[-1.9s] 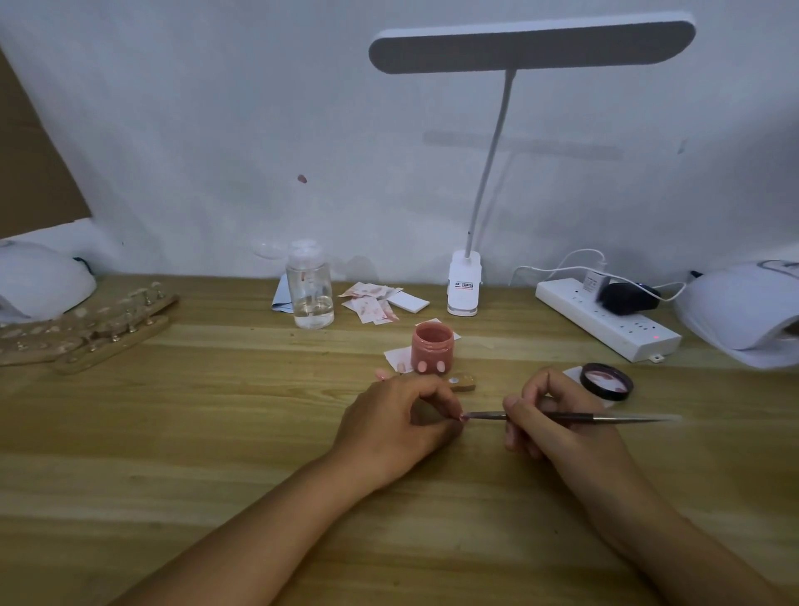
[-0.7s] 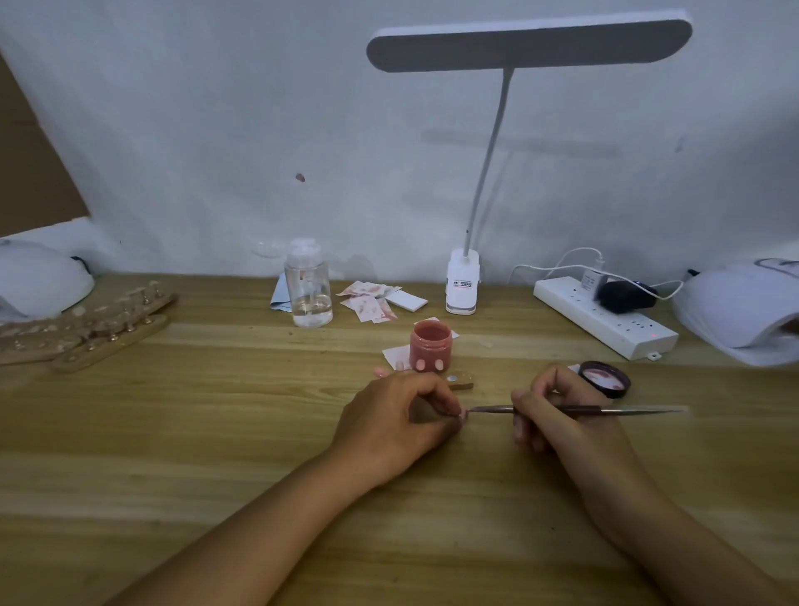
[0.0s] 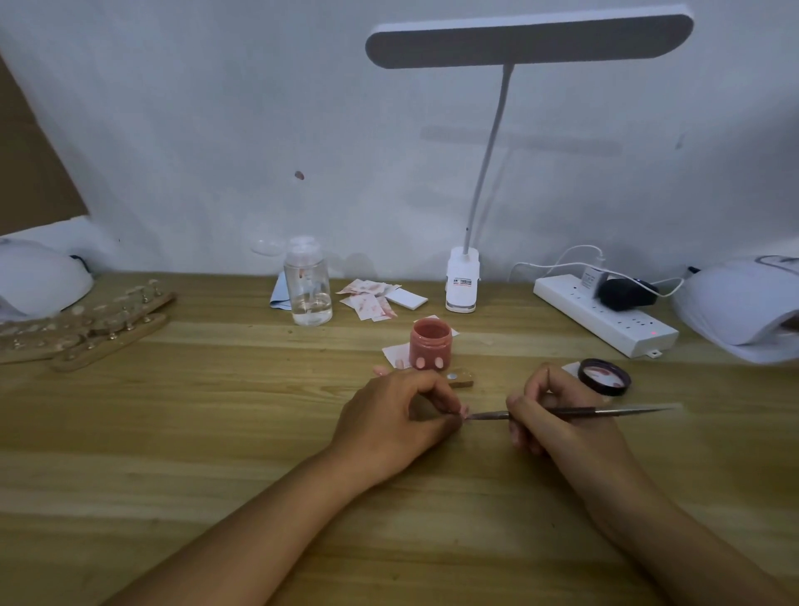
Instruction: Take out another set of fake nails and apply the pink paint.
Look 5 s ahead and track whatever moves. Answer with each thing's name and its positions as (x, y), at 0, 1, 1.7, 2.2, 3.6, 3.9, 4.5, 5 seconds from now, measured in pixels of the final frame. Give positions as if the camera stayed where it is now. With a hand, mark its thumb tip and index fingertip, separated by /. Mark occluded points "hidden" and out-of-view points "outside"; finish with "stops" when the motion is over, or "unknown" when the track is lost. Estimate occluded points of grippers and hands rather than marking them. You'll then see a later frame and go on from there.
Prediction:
thin nail brush: (572, 412) (570, 411) (591, 408) (542, 434) (570, 418) (566, 416) (545, 426) (539, 429)
wooden stand with pink fake nails: (427, 376) (427, 376) (427, 376) (427, 376) (422, 382) (426, 384) (458, 414) (461, 415)
single pink fake nail on a metal peg: (463, 411) (459, 410) (463, 407) (471, 393) (514, 386) (513, 391) (507, 406) (509, 412)
left hand: (465, 419)/(460, 410) (463, 420)/(461, 416) (465, 420)/(461, 411) (466, 410)/(476, 400) (405, 366)/(379, 349) (402, 394)/(391, 386) (419, 422)/(421, 402) (425, 423)/(422, 402)
right hand: (506, 395)/(523, 412) (503, 388)/(520, 408) (524, 376)/(538, 398) (484, 422)/(489, 384) (509, 402)/(540, 366) (511, 404)/(542, 366) (506, 418)/(519, 382) (504, 424)/(512, 394)

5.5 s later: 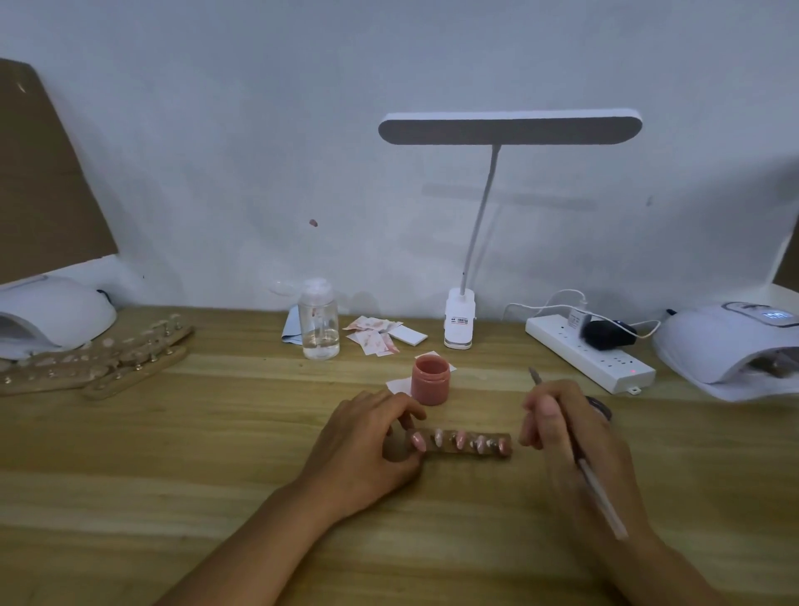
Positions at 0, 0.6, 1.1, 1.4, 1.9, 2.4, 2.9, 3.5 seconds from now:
thin nail brush: (578, 455) (531, 493) (538, 482) (540, 485) (533, 494) (550, 457) (459, 372) (353, 372)
single pink fake nail on a metal peg: (503, 445) (490, 435) hidden hidden hidden (487, 426) stops
left hand: (423, 449)/(427, 423) (420, 446)/(423, 427) (422, 447)/(422, 427) (422, 448)/(423, 428) (423, 449)/(423, 427) (424, 435)/(420, 400) (444, 400)/(446, 395) (351, 389)/(369, 401)
right hand: (535, 407)/(521, 407) (482, 466)/(488, 454) (485, 454)/(495, 450) (489, 458)/(497, 453) (482, 466)/(487, 454) (512, 406)/(514, 406) (491, 412)/(469, 338) (496, 446)/(494, 413)

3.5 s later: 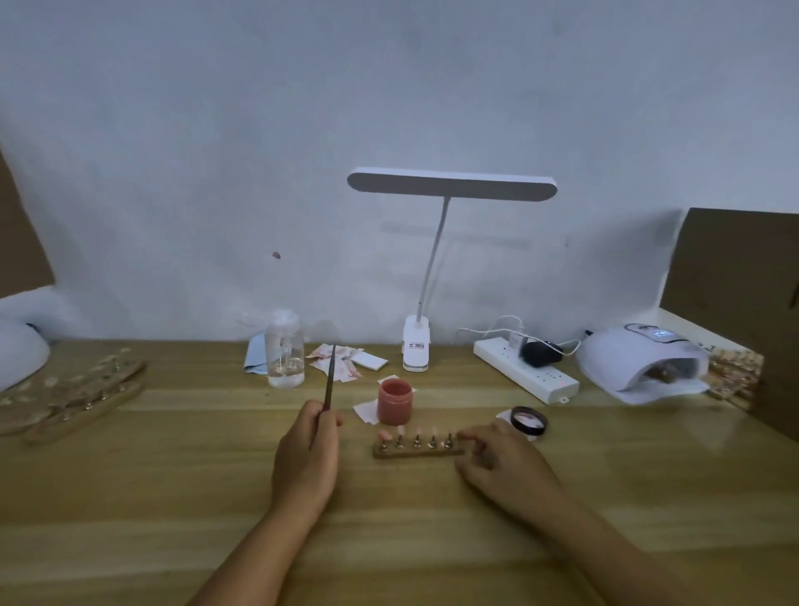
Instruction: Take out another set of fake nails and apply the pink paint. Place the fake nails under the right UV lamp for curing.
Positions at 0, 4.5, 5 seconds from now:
thin nail brush: (327, 397) (502, 382) (506, 381)
wooden stand with pink fake nails: (418, 447) (653, 403) (653, 403)
left hand: (327, 413)/(342, 423) (504, 389)/(511, 406) (507, 391)/(514, 408)

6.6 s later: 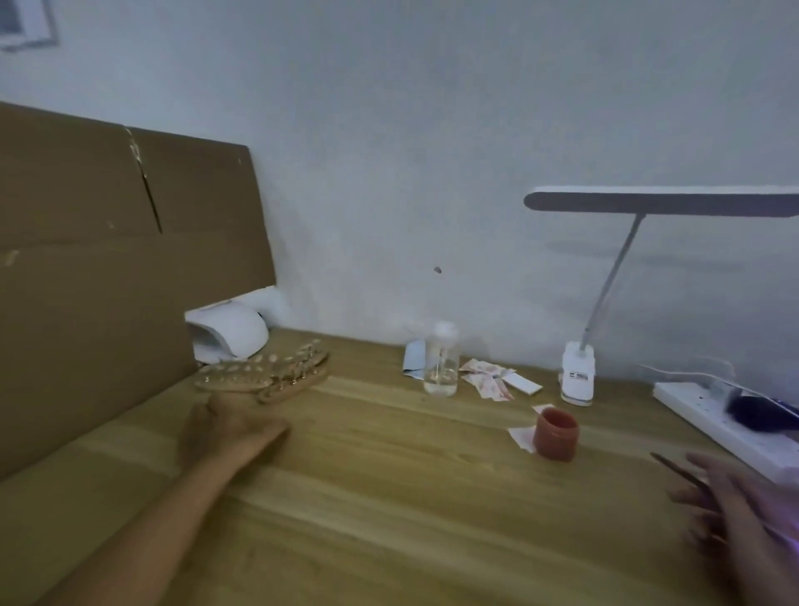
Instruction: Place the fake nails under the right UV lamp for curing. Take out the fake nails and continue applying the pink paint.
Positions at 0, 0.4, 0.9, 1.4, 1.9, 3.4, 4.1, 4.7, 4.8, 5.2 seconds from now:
thin nail brush: (722, 497) (697, 495) (715, 507) (666, 506) (666, 512) (595, 410) (681, 417) (681, 497) (679, 498) (686, 508)
wooden stand with clear fake nails: (293, 384) (293, 382) (344, 423) (534, 488) (558, 512) (518, 469) (517, 469) (525, 472) stops
left hand: (287, 417)/(223, 402) (283, 397)/(264, 397) (325, 449)/(313, 431) (500, 481)/(496, 466) (530, 544)/(533, 486) (499, 486)/(496, 450) (495, 484)/(496, 443) (501, 488)/(501, 447) stops
right hand: (714, 470)/(685, 464) (683, 479)/(675, 479) (674, 465)/(675, 468) (617, 525)/(630, 485) (626, 515)/(640, 491) (581, 415)/(591, 413) (690, 404)/(688, 412) (616, 471)/(622, 481) (615, 474)/(621, 482) (616, 486)/(620, 486)

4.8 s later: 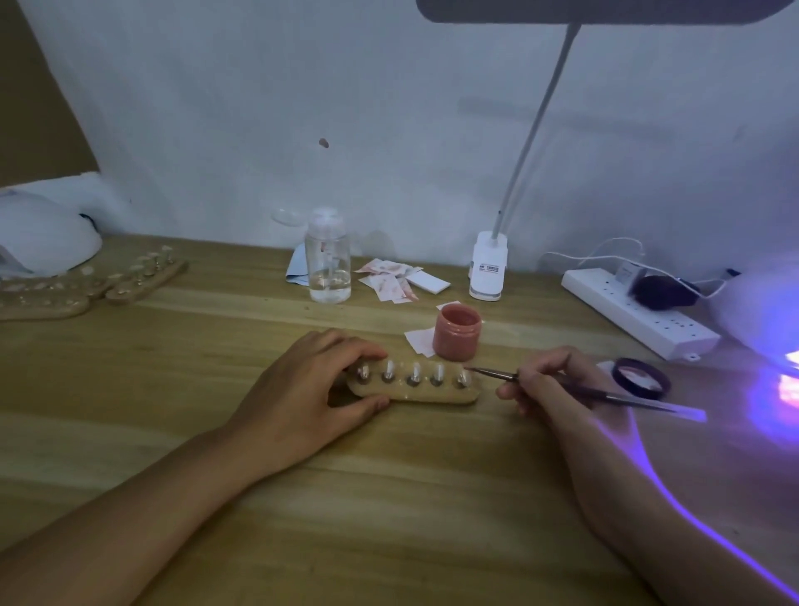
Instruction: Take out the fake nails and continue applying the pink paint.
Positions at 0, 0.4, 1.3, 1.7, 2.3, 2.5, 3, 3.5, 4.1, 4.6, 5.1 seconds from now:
thin nail brush: (584, 392) (590, 402) (531, 297) (548, 302) (565, 395) (566, 396) (561, 395) (591, 395) (562, 395) (585, 394) (513, 296)
wooden stand with clear fake nails: (413, 382) (414, 382) (399, 374) (401, 372) (404, 368) (405, 368) (403, 368) (399, 371) stops
left hand: (387, 403)/(390, 355) (388, 404)/(389, 356) (372, 396)/(373, 348) (377, 393)/(381, 350) (387, 392)/(389, 343) (389, 395)/(388, 344) (389, 396)/(388, 346) (374, 393)/(377, 342) (373, 391)/(378, 348) (376, 392)/(381, 345) (377, 391)/(380, 338)
right hand: (516, 372)/(522, 381) (517, 385)/(521, 386) (502, 296)/(506, 301) (524, 292)/(520, 302) (500, 377)/(504, 379) (502, 380)/(504, 380) (497, 375)/(503, 376) (522, 367)/(531, 376) (500, 371)/(516, 387) (516, 362)/(527, 363) (490, 299)/(485, 310)

